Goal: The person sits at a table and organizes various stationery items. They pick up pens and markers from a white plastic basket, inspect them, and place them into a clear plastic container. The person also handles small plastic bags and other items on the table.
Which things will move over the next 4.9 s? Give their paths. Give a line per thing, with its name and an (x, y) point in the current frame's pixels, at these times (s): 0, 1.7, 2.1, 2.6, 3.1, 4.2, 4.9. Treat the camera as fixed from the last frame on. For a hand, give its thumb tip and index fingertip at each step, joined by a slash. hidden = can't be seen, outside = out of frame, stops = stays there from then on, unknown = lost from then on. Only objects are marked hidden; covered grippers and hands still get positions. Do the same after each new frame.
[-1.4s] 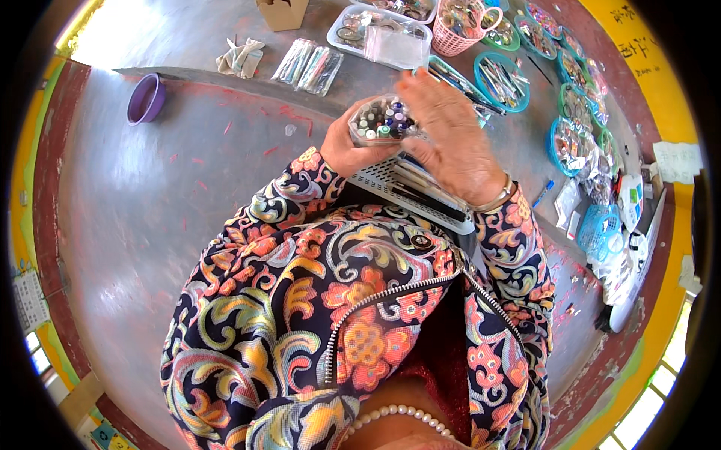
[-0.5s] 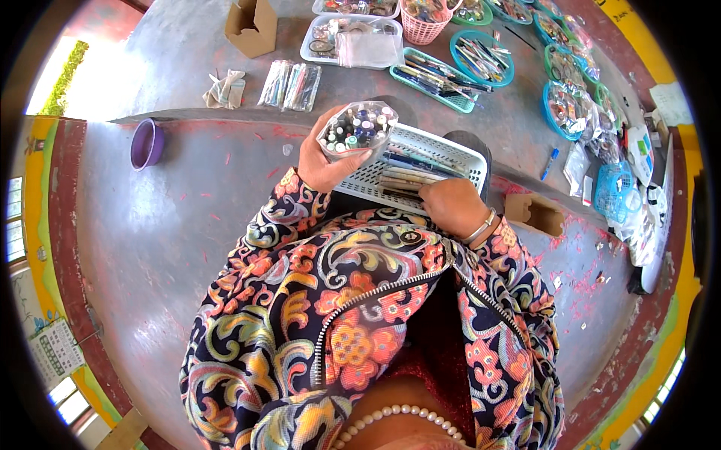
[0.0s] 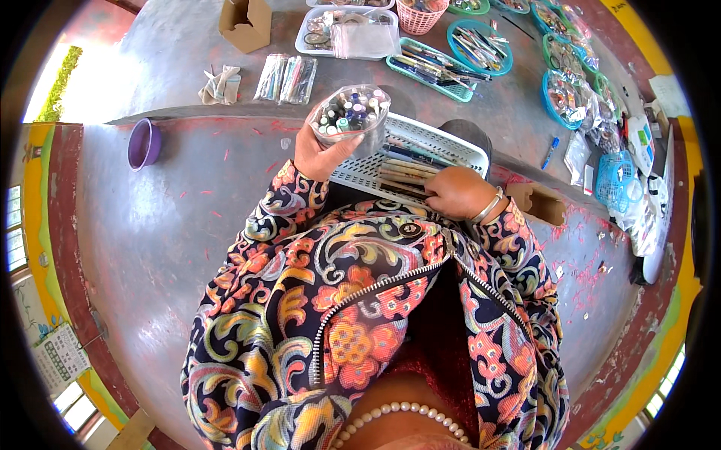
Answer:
black pen: (412, 191) (509, 143) (492, 159) (425, 107) (306, 114) (357, 101) (243, 160)
right hand: (429, 199)/(436, 196) (509, 143)/(495, 132) (498, 144)/(497, 121) (501, 96)/(508, 61) (393, 97)/(383, 57) (408, 38)/(401, 18) (384, 136)/(373, 116)

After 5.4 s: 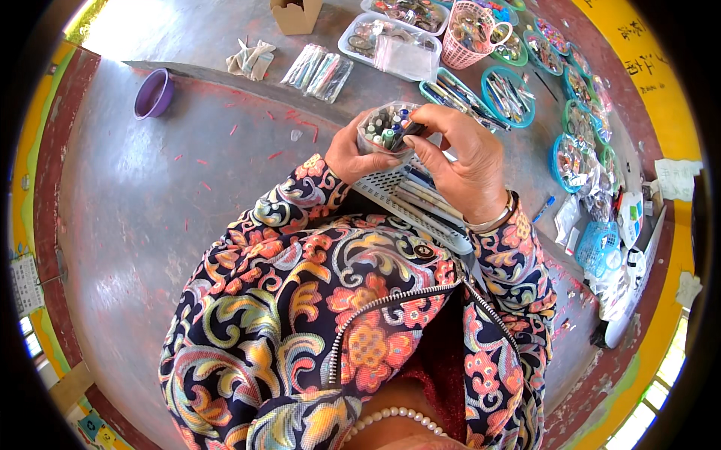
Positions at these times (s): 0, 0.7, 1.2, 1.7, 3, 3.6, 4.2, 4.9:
blue pen with white tip: (439, 185) (439, 185) (439, 185) (439, 185) (439, 185) (439, 185) (459, 180) (483, 179)
left hand: (395, 162)/(390, 112) (385, 159)/(382, 113) (385, 172)/(385, 114) (390, 177)/(387, 116) (396, 162)/(388, 110) (388, 157)/(380, 110) (388, 153)/(383, 112) (384, 150)/(385, 115)
right hand: (414, 142)/(414, 117) (400, 169)/(394, 144) (406, 170)/(413, 163) (408, 167)/(414, 163) (446, 155)/(451, 124) (457, 205)/(457, 198) (484, 195)/(478, 190) (500, 203)/(490, 185)

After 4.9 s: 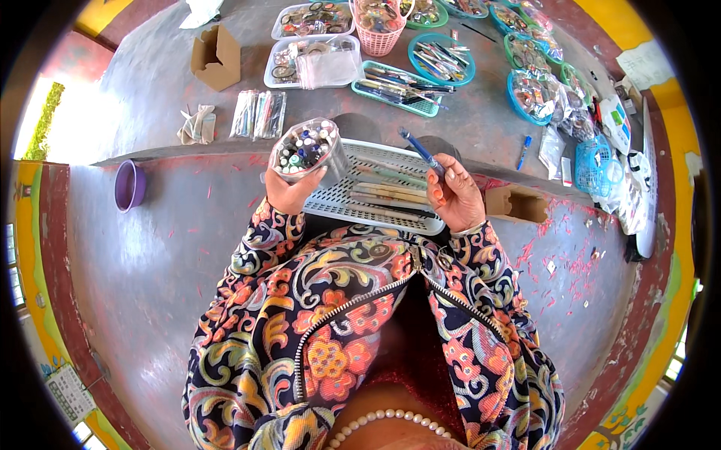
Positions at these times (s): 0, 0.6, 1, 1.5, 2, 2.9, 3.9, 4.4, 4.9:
clear plastic bag of pens: (309, 152) (315, 150) (325, 148) stops
blue pen with white tip: (425, 155) (422, 177) (391, 156) (336, 156) (320, 169) (337, 148) (325, 199) (324, 198) (314, 168)
left hand: (319, 169)/(309, 137) (331, 175)/(309, 133) (336, 177)/(312, 132) (338, 176)/(312, 131) (338, 175)/(313, 129) (305, 168)/(308, 130) (317, 176)/(310, 130) (320, 180)/(312, 130) (328, 184)/(311, 128)
right hand: (453, 171)/(437, 157) (460, 165)/(449, 158) (464, 132)/(438, 126) (395, 142)/(387, 121) (358, 157)/(361, 138) (368, 97)/(362, 106) (370, 211)/(369, 187) (357, 205)/(352, 182) (340, 163)/(338, 142)

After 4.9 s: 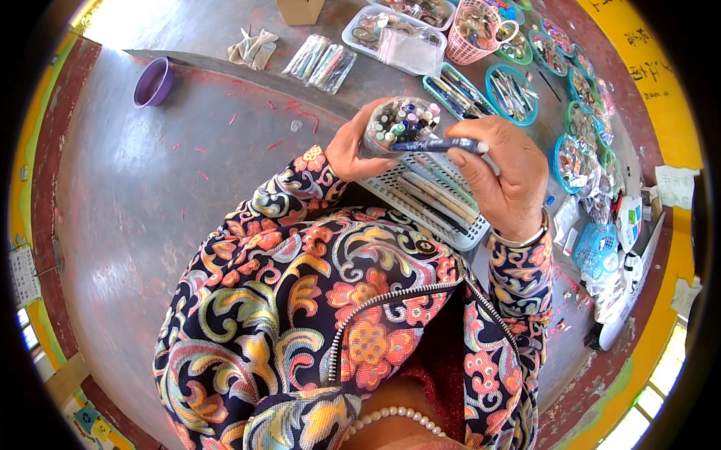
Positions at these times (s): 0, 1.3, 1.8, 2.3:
blue pen with white tip: (439, 145) (427, 124) (398, 112) (453, 96)
right hand: (449, 151)/(456, 131) (440, 129)/(446, 109) (406, 110)/(409, 97) (504, 85)/(492, 79)

